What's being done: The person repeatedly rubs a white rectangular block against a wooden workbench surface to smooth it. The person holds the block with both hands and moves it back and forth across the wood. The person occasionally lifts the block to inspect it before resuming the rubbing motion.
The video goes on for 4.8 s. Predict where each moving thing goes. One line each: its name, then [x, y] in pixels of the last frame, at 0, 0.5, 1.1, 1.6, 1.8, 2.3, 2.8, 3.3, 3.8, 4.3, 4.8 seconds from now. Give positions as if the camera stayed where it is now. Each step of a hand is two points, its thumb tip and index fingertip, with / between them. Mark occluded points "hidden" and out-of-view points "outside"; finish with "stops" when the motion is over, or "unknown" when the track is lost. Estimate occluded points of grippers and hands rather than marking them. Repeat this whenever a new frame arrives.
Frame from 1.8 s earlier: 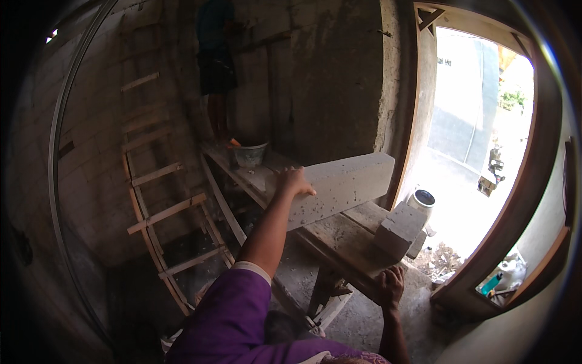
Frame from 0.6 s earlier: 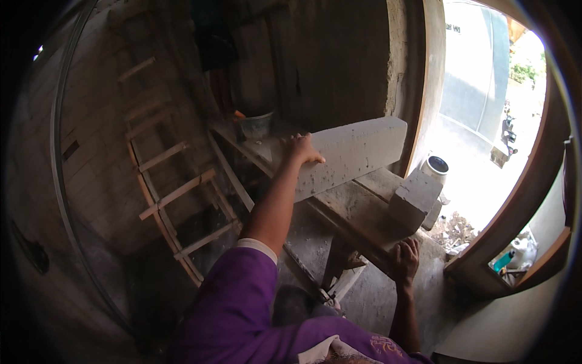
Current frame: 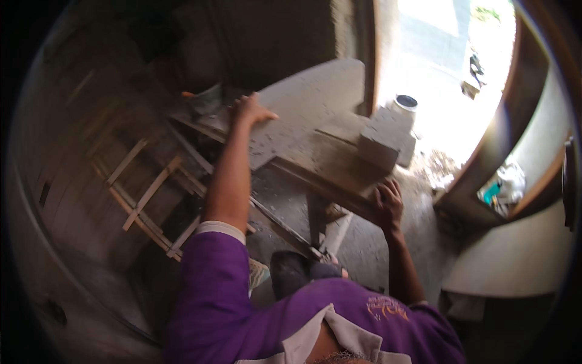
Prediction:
left hand: [275, 118]/[255, 96] [264, 113]/[250, 93] [266, 97]/[244, 90] [267, 99]/[245, 90] [267, 99]/[245, 91] [265, 111]/[251, 93] [282, 115]/[260, 95] unknown

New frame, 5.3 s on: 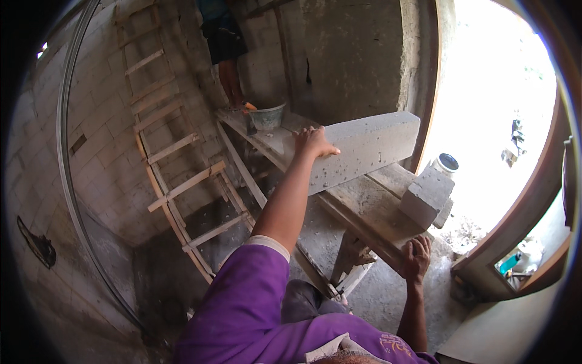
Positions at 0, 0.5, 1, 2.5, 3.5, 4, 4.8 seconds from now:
long white rectangular block: [361, 149] [349, 147] [348, 149] [360, 150] stops
left hand: [336, 154]/[320, 128] [344, 149]/[327, 128] [345, 146]/[331, 128] [336, 154]/[320, 129] unknown
right hand: [410, 244]/[411, 241] [418, 238]/[419, 236] [420, 236]/[422, 233] [403, 248]/[407, 245] stops

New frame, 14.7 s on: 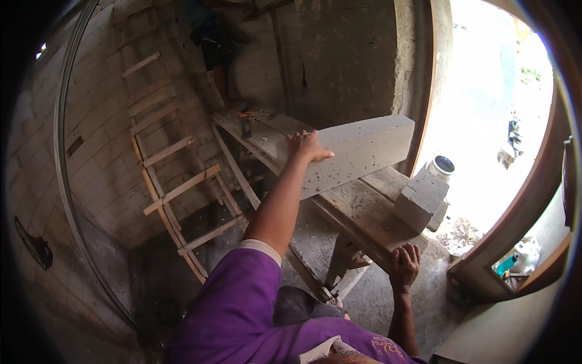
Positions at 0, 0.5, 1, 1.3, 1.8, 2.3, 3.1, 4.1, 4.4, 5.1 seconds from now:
left hand: [331, 156]/[314, 134] [337, 152]/[314, 134] [335, 149]/[313, 132] [337, 156]/[319, 133] [337, 155]/[319, 132] [333, 156]/[315, 133] [331, 157]/[313, 133] [319, 148]/[307, 125] [320, 149]/[308, 128] [330, 156]/[311, 131]

